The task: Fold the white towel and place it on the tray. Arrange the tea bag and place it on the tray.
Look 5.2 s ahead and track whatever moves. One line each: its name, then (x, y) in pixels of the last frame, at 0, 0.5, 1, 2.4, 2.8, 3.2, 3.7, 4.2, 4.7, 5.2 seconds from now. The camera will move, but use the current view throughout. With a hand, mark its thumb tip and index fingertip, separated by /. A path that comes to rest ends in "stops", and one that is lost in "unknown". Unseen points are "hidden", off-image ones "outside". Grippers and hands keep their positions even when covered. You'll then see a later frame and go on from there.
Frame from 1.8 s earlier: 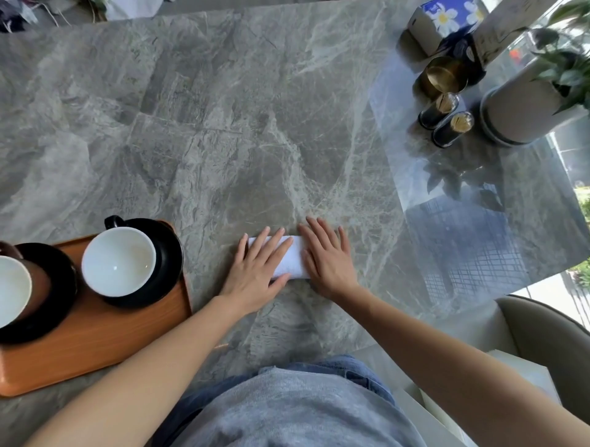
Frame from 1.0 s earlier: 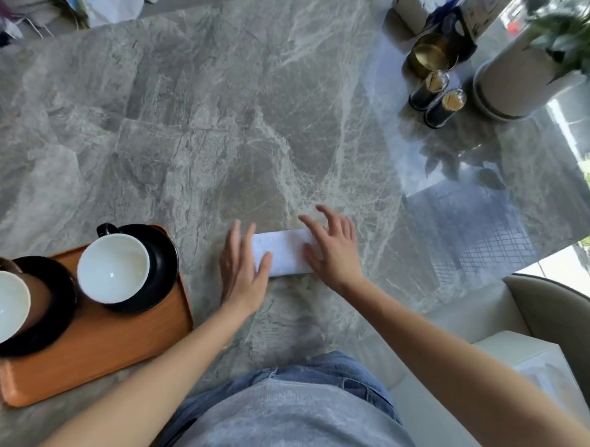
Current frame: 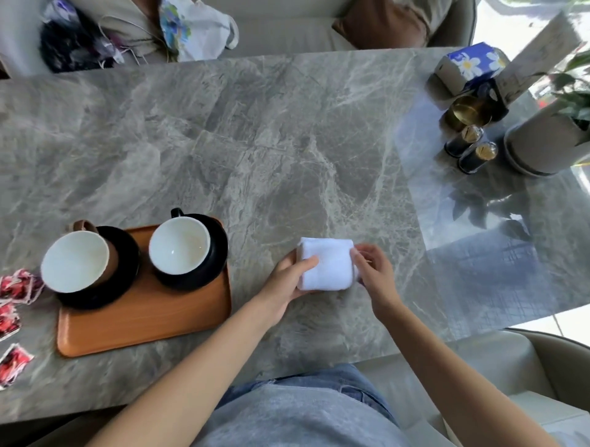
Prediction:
white folded towel: (326, 264) (185, 313) (149, 316) (134, 323) (142, 322) (136, 323) (95, 345) stops
red and black tea bag packet: (12, 365) (12, 365) (12, 365) (12, 365) (12, 365) (12, 365) (12, 365) (12, 365) (8, 367) outside
red and black tea bag packet: (11, 288) (11, 288) (11, 288) (11, 288) (11, 288) (11, 288) (11, 288) (11, 288) (8, 291) (7, 299)
left hand: (316, 257)/(320, 248) (179, 302)/(192, 286) (149, 312)/(148, 302) (164, 341)/(170, 301) (160, 345)/(167, 306) (164, 344)/(161, 304) (112, 363)/(111, 318) (28, 376)/outside (12, 374)/(2, 368) outside
right hand: (351, 250)/(351, 249) (235, 290)/(227, 292) (206, 295)/(215, 277) (189, 316)/(193, 292) (212, 320)/(201, 293) (202, 324)/(201, 293) (145, 339)/(128, 306) (39, 357)/(17, 333) (15, 302)/(10, 277) (7, 320)/(8, 303)

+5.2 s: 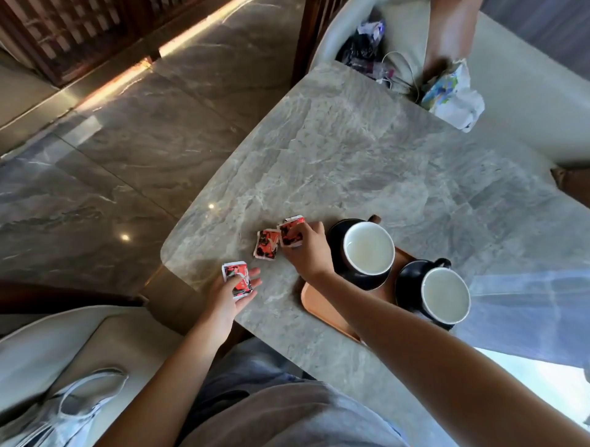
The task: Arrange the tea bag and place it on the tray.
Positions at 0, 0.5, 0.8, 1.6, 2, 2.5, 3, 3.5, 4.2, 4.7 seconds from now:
red and black tea bag packet: (238, 279) (256, 280) (242, 290) (269, 288) hidden hidden hidden hidden hidden hidden
red and black tea bag packet: (292, 230) (252, 269) (237, 281) hidden hidden hidden hidden hidden hidden hidden
red and black tea bag packet: (267, 244) (267, 244) (255, 242) (263, 267) (251, 281) (259, 286) hidden hidden hidden hidden
red and black tea bag packet: (298, 230) (298, 230) (298, 230) (298, 230) (290, 231) (290, 253) (305, 288) (316, 292) (324, 294) (328, 302)
left hand: (242, 276)/(249, 267) (260, 263)/(270, 260) (245, 275)/(251, 268) (277, 280)/(277, 270) (259, 286)/(266, 268) (267, 273)/(275, 271) (302, 266)/(322, 279) (325, 300)/(334, 284) (328, 296)/(338, 288) (344, 302)/(347, 296)
right hand: (285, 246)/(289, 233) (266, 268)/(262, 265) (261, 242)/(259, 217) (267, 269)/(259, 259) (292, 234)/(294, 218) (292, 247)/(290, 251) (301, 277)/(299, 271) (312, 273)/(314, 278) (316, 313)/(325, 260) (317, 315)/(324, 273)

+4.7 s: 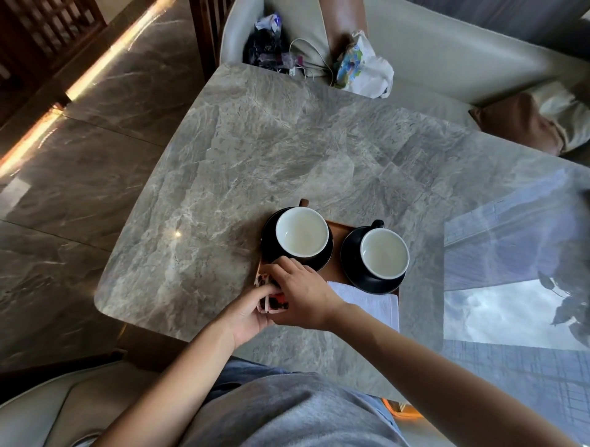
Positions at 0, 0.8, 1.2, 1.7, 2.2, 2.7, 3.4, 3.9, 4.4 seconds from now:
red and black tea bag packet: (274, 296) (280, 314) (283, 317) (291, 313) (278, 286) (278, 291) stops
left hand: (286, 291)/(287, 284) (283, 300)/(304, 293) (295, 303)/(305, 292) (287, 298)/(290, 294) (272, 285)/(276, 283) (268, 295)/(265, 277) (266, 300)/(272, 275) stops
right hand: (264, 312)/(262, 269) (273, 339)/(258, 259) (280, 329)/(260, 261) (296, 321)/(260, 267) (290, 294)/(291, 288) (282, 291)/(285, 287) (280, 289)/(286, 282) (295, 288)/(296, 288) (291, 291)/(288, 290)

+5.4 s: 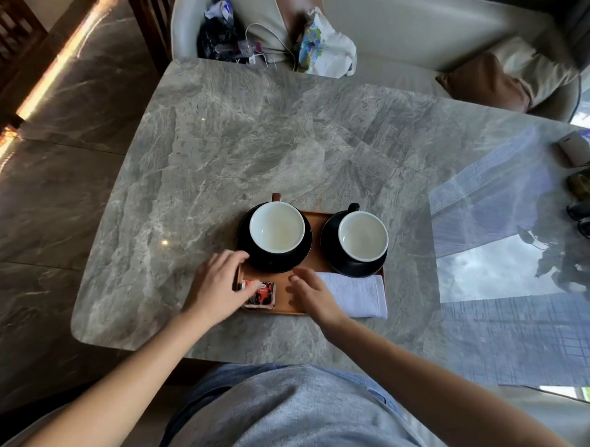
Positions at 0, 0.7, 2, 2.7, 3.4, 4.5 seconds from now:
left hand: (258, 280)/(248, 254) (258, 234)/(257, 224) (344, 232)/(342, 227) (343, 229)/(343, 226) (345, 231)/(334, 222) (308, 316)/(322, 297)
right hand: (293, 277)/(290, 270) (295, 236)/(291, 229) (376, 252)/(375, 233) (374, 251)/(375, 234) (381, 247)/(390, 234) (354, 299)/(358, 287)

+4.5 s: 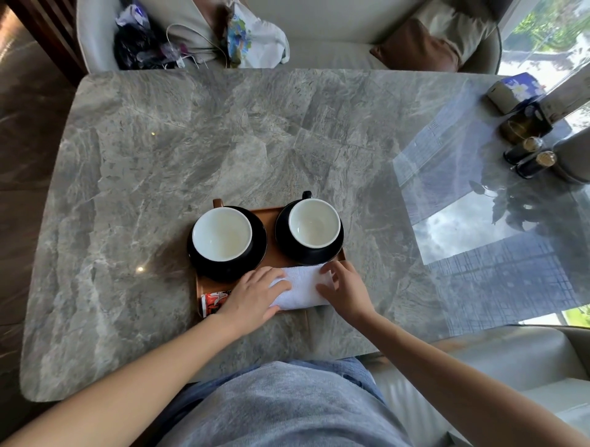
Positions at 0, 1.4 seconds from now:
left hand: (276, 314)/(286, 292) (282, 285)/(285, 248)

